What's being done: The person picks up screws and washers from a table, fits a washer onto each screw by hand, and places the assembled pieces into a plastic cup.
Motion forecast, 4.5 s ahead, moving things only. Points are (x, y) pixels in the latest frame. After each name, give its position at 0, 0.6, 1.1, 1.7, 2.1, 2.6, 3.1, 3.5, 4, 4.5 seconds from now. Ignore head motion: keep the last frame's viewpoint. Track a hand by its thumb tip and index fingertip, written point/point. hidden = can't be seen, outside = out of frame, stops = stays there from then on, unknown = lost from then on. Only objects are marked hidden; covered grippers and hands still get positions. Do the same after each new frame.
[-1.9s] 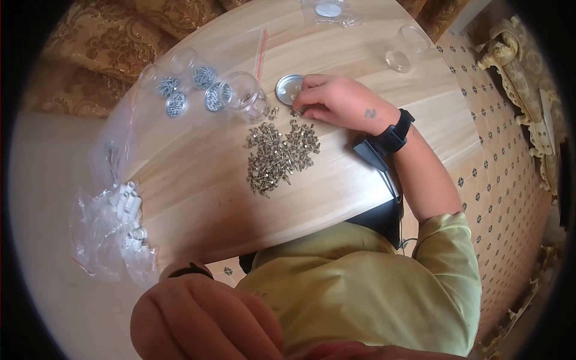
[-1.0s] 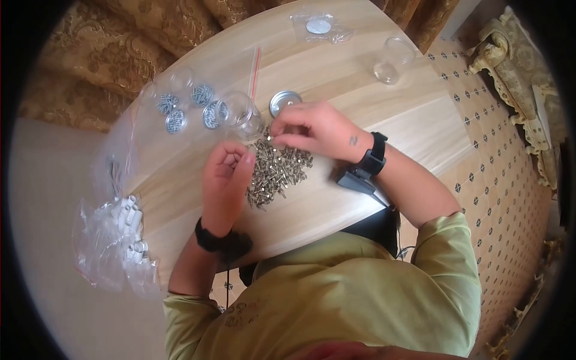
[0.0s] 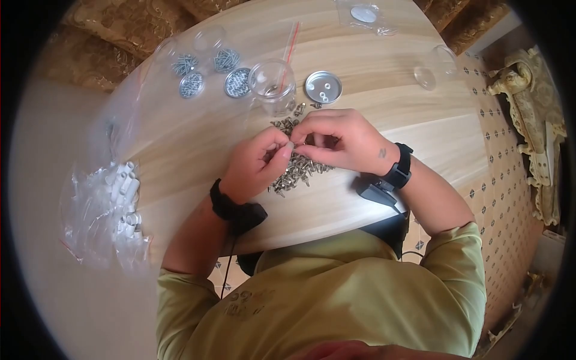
small metal screw: (292, 145) (295, 149) (294, 146) (263, 120) hidden hidden hidden hidden hidden hidden
small metal screw: hidden hidden hidden hidden (301, 105) (303, 105) (315, 99) (300, 117) (302, 119) (305, 124)
small clear plastic washer: hidden (293, 149) (295, 147) (323, 88) hidden hidden hidden hidden hidden hidden
left hand: (285, 151)/(286, 149) (282, 153)/(286, 156) (284, 152)/(291, 149) (260, 129)/(262, 119) (257, 70)/(254, 54) (297, 142)/(296, 130) (296, 124)/(314, 131) (290, 116)/(303, 118) (295, 122)/(306, 121) (297, 129)/(305, 123)
right hand: (304, 151)/(299, 142) (308, 154)/(302, 146) (307, 150)/(300, 143) (332, 95)/(329, 87) (319, 108)/(307, 97) (320, 108)/(314, 101) (315, 108)/(308, 98) (308, 120)/(304, 109) (315, 121)/(309, 112) (316, 129)/(311, 116)

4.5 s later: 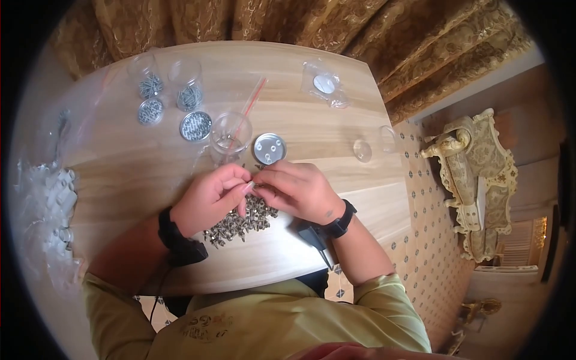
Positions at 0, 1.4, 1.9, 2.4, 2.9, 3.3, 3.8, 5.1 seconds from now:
small metal screw: (252, 184) (251, 186) (227, 129) hidden hidden hidden hidden hidden
small metal screw: hidden hidden (262, 167) (262, 170) (258, 173) (254, 180) (247, 177) (251, 193)
small clear plastic washer: hidden (253, 186) (282, 148) hidden hidden hidden hidden hidden
left hand: (243, 187)/(250, 182) (242, 195)/(245, 189) (220, 137)/(217, 128) (244, 195)/(252, 185) (251, 192)/(248, 175) (247, 183)/(251, 192) (244, 186)/(246, 193) (244, 194)/(242, 206)
right hand: (261, 191)/(260, 179) (263, 192)/(258, 182) (288, 151)/(290, 141) (272, 174)/(269, 167) (265, 185)/(268, 172) (260, 190)/(261, 180) (270, 191)/(259, 182) (258, 200)/(254, 187)

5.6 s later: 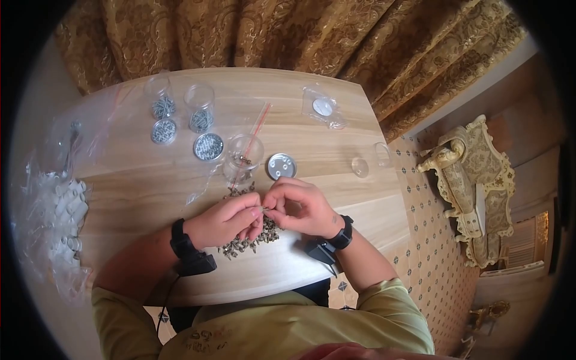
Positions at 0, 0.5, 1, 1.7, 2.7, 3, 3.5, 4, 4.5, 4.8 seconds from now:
small metal screw: (264, 210) (262, 206) (260, 199) (259, 197) (257, 200) (260, 200) (264, 201) (265, 204) stops
right hand: (271, 216)/(268, 205) (271, 213)/(266, 203) (268, 205)/(266, 197) (266, 204)/(262, 193) (267, 206)/(264, 196) (265, 208)/(263, 195) (267, 210)/(266, 197) (268, 210)/(264, 199) (266, 212)/(263, 203) (265, 213)/(263, 204)

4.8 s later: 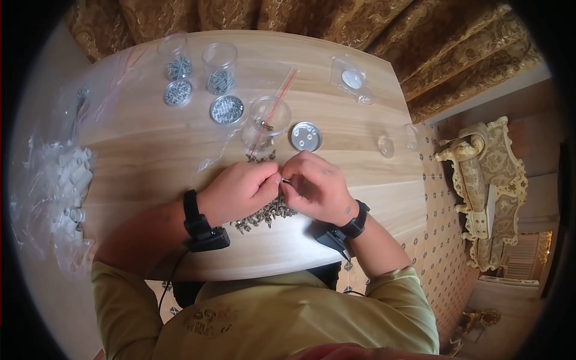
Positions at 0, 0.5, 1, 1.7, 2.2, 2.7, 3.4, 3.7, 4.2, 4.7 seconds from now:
small metal screw: (285, 180) (284, 178) (284, 176) (284, 175) (274, 154) hidden hidden hidden hidden hidden
small metal screw: hidden hidden hidden hidden hidden hidden (273, 171) (274, 170) (282, 163) (289, 169)
small clear plastic washer: hidden hidden hidden (285, 175) (308, 160) (309, 140) hidden hidden hidden hidden
left hand: (276, 182)/(271, 184) (275, 179)/(270, 191) (276, 176)/(271, 190) (277, 175)/(273, 189) (262, 153)/(268, 162) (261, 116)/(258, 104) (267, 164)/(255, 162) (264, 173)/(254, 165) (274, 175)/(266, 158) (285, 171)/(287, 174)
right hand: (286, 186)/(285, 175) (288, 185)/(287, 175) (290, 185)/(288, 173) (293, 184)/(293, 172) (310, 171)/(311, 161) (312, 146)/(315, 139) (276, 179)/(275, 163) (279, 178)/(279, 166) (288, 164)/(286, 158) (290, 177)/(290, 166)

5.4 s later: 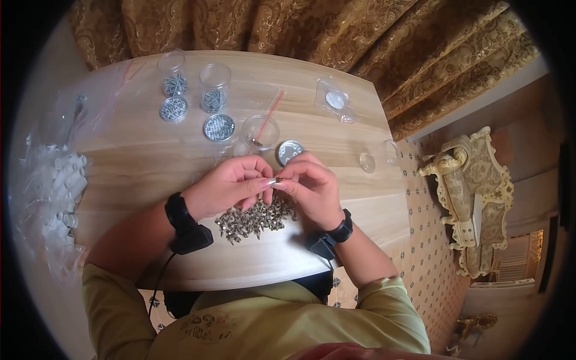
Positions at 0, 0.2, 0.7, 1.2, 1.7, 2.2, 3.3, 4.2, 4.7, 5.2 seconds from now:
small clear plastic washer: hidden hidden (273, 183) (275, 183) (293, 172) (298, 157) hidden hidden hidden hidden
left hand: (268, 182)/(271, 182) (267, 182)/(272, 183) (266, 182)/(269, 183) (268, 183)/(270, 186) (265, 177)/(266, 177) (252, 137)/(252, 118) (269, 172)/(280, 178) (265, 174)/(274, 171) (270, 186)/(275, 178) (266, 184)/(272, 176)
right hand: (278, 186)/(280, 176) (280, 187)/(278, 177) (280, 193)/(277, 181) (278, 194)/(275, 181) (297, 178)/(293, 167) (301, 162)/(301, 152) (281, 178)/(281, 168) (281, 182)/(280, 171) (281, 189)/(280, 176) (280, 188)/(281, 175)

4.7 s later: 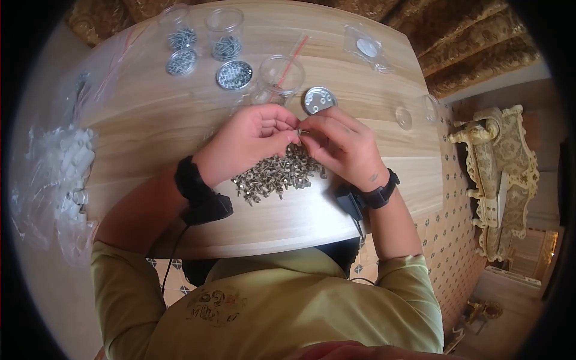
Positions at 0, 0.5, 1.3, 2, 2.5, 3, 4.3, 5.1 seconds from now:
small clear plastic washer: hidden (299, 130) (297, 132) (297, 137) (300, 140) (304, 135) (333, 95) hidden
left hand: (294, 138)/(300, 128) (290, 136)/(297, 126) (290, 136)/(292, 127) (292, 145)/(291, 132) (290, 152)/(293, 134) (293, 144)/(292, 130) (263, 78)/(268, 54) (287, 137)/(285, 128)
right hand: (307, 141)/(307, 125) (307, 139)/(308, 125) (307, 143)/(308, 132) (308, 146)/(306, 133) (313, 150)/(312, 137) (314, 144)/(311, 128) (336, 99)/(337, 90) (298, 142)/(299, 129)

